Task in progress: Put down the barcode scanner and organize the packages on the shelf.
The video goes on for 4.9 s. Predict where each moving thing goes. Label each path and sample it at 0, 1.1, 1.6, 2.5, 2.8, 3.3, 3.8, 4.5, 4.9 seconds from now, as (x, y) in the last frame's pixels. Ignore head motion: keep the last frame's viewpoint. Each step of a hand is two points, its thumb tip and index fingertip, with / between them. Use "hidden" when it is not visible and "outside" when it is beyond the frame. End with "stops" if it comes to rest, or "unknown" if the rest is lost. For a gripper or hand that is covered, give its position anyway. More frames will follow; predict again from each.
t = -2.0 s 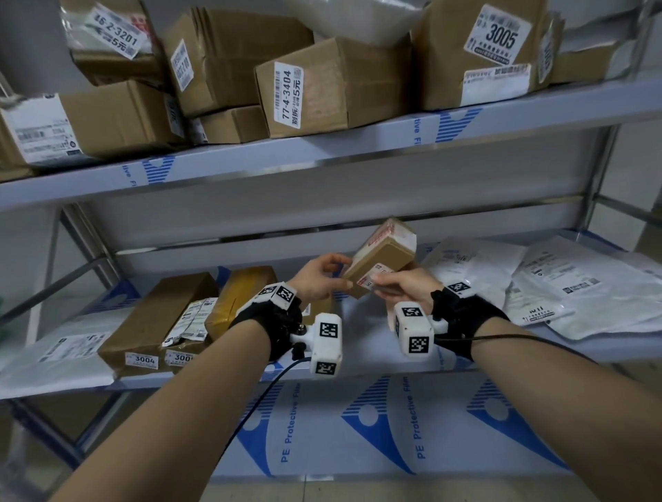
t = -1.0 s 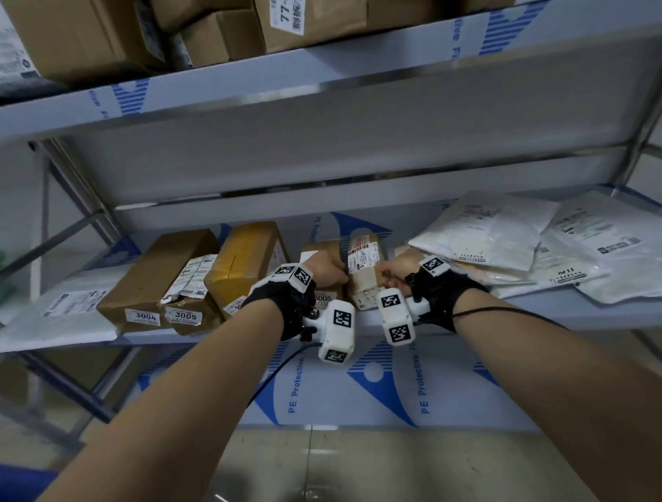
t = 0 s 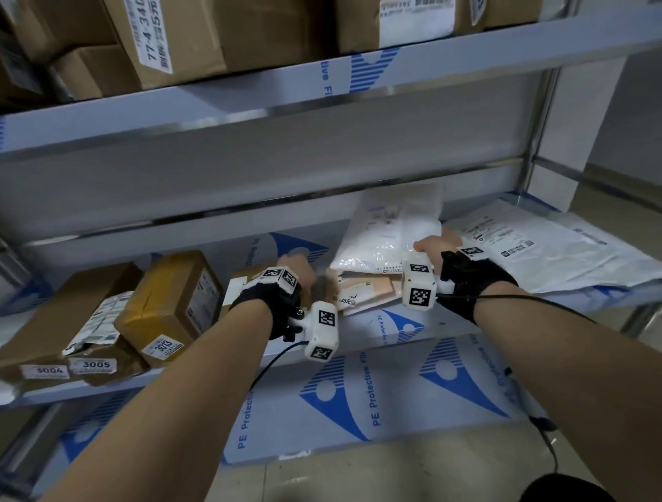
white padded mailer bag: (391, 228) (338, 281) stops
left hand: (314, 280)/(306, 279) (263, 265)/(264, 250) (194, 232)/(206, 231) outside outside outside outside unknown
right hand: (413, 250)/(418, 242) (332, 229)/(344, 217) (224, 212)/(236, 210) outside outside outside outside unknown

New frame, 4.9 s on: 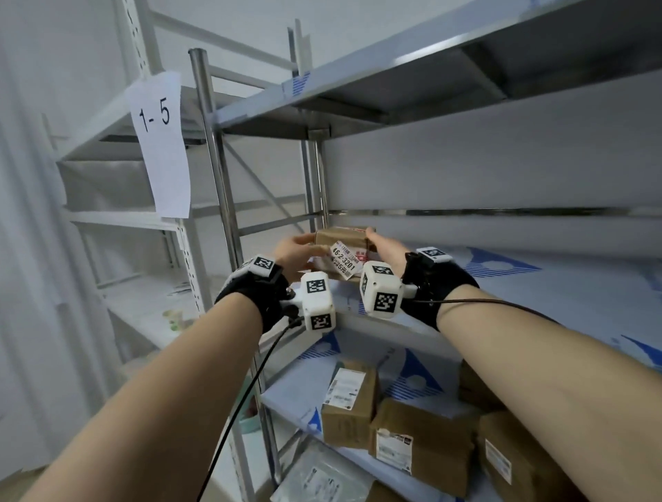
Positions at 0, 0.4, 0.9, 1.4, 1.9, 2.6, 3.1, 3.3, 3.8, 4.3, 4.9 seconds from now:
cardboard box labeled 46-2-3201: (343, 252) (323, 254) (316, 261) stops
cardboard box with green print and shipping label: (350, 402) (350, 402) (350, 402) (350, 402) (340, 379) (355, 418) (349, 257) (367, 247) (402, 227) (394, 254) (361, 256)
left hand: (327, 254)/(325, 244) (297, 262)/(295, 244) (305, 313)/(302, 314) (330, 392)/(325, 400) (328, 373)/(321, 367) (337, 365)/(348, 361) (302, 261)/(312, 256) (320, 228)/(335, 243) (390, 266)/(357, 201) (353, 253)/(364, 257) (310, 252)/(316, 245)
right hand: (360, 228)/(356, 245) (335, 228)/(333, 246) (327, 307)/(318, 303) (368, 392)/(369, 391) (352, 385)/(357, 392) (344, 396)/(340, 391) (384, 225)/(364, 241) (417, 209)/(397, 227) (412, 237)/(423, 223) (398, 238)/(404, 251) (354, 236)/(366, 257)

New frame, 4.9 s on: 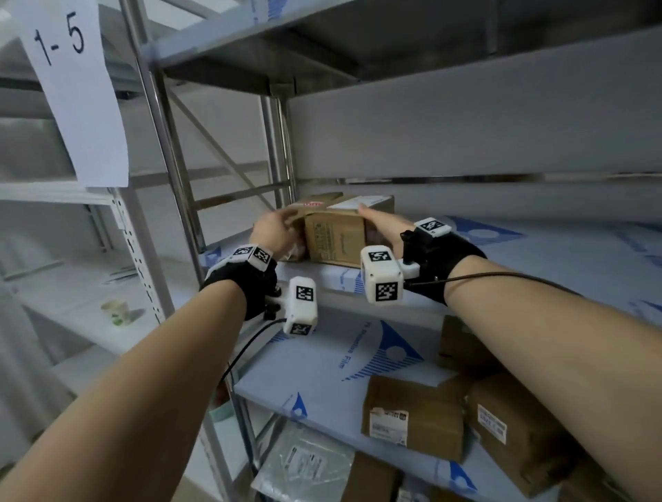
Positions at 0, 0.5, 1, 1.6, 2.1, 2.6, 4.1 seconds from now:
cardboard box labeled 3015: (414, 416) (414, 416) (414, 401) (412, 371) (405, 371) (386, 408) (444, 229)
cardboard box labeled 80-2-3205: (517, 422) (517, 422) (513, 405) (485, 392) (472, 391) (470, 427) (572, 240)
left hand: (291, 226)/(296, 218) (372, 369)/(363, 373) (418, 398)/(408, 414) (424, 379)/(415, 390) (402, 380)/(394, 387) (379, 421)/(380, 427) (475, 197)/(425, 221)
right hand: (347, 205)/(357, 230) (455, 359)/(453, 358) (511, 398)/(523, 407) (487, 379)/(487, 400) (490, 379)/(487, 393) (490, 412)/(490, 422) (615, 164)/(599, 171)

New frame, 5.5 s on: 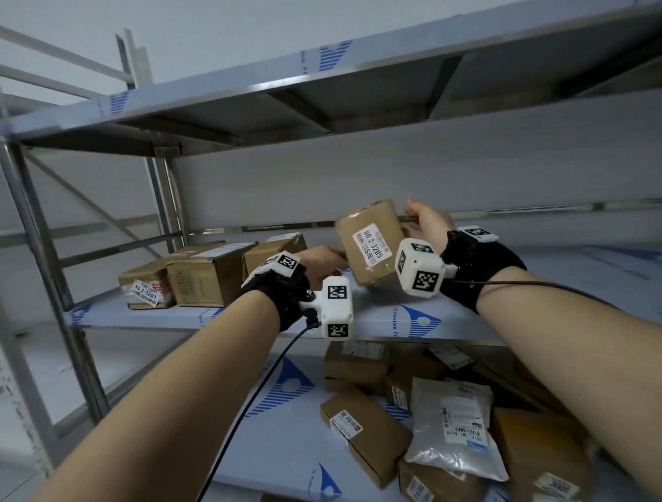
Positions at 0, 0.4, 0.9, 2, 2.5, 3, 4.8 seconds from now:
cardboard box labeled 80-2-3205: (371, 242) (353, 264) (363, 270) (353, 269) stops
light gray plastic mailer with blue-marked label: (455, 426) (455, 426) (455, 426) (455, 423) (424, 398) (389, 395) (448, 270)
left hand: (344, 269)/(354, 269) (336, 232)/(336, 266) (337, 238)/(341, 264) (428, 426)/(421, 426) (404, 430)/(401, 421) (355, 410)/(342, 408) (443, 313)/(448, 316)
right hand: (406, 205)/(401, 217) (379, 204)/(367, 224) (377, 247)/(384, 254) (494, 430)/(495, 437) (452, 433)/(447, 425) (417, 397)/(422, 403) (504, 267)/(501, 279)

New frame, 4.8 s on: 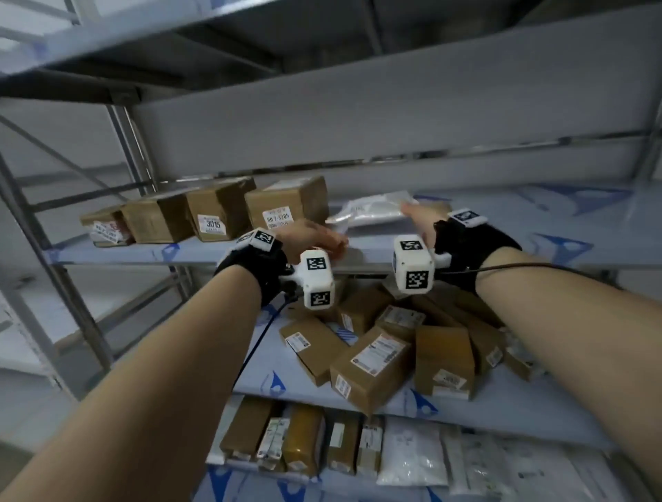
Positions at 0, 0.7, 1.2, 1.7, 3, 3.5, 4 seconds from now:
orange-taped cardboard box labeled 3005: (445, 361) (444, 362) (456, 348) (495, 212) (444, 195) stops
long narrow cardboard box: (471, 326) (471, 326) (471, 326) (471, 326) (471, 326) (456, 323) (454, 324)
small flat box covered by a white label: (520, 357) (520, 357) (520, 357) (520, 357) (520, 357) (510, 344) (512, 353)
left hand: (337, 242)/(342, 245) (416, 352)/(415, 356) (432, 349)/(429, 349) (489, 207)/(467, 212) (471, 329)/(469, 331) (488, 333)/(470, 347) (483, 342)/(473, 347)
right hand: (401, 203)/(405, 215) (462, 353)/(464, 364) (478, 341)/(477, 347) (557, 196)/(532, 203) (547, 325)/(541, 324) (512, 342)/(508, 343) (517, 367)/(530, 372)

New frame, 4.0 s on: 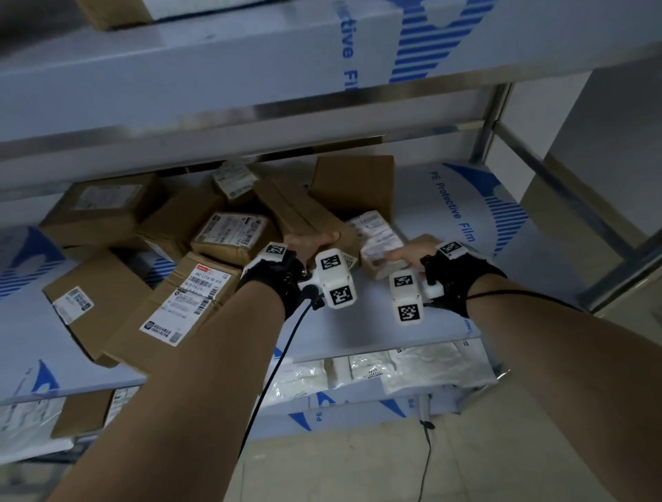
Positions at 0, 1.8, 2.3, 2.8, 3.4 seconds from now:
long narrow cardboard box: (307, 215) (348, 294) stops
small flat box covered by a white label: (376, 242) (428, 284) stops
plain cardboard box labeled 3008: (353, 184) (394, 188) (419, 159) (470, 167) (540, 195)
left hand: (338, 238)/(326, 248) (347, 175)/(341, 174) (393, 134)/(396, 141) (438, 107)/(428, 138) (534, 172)/(482, 210)

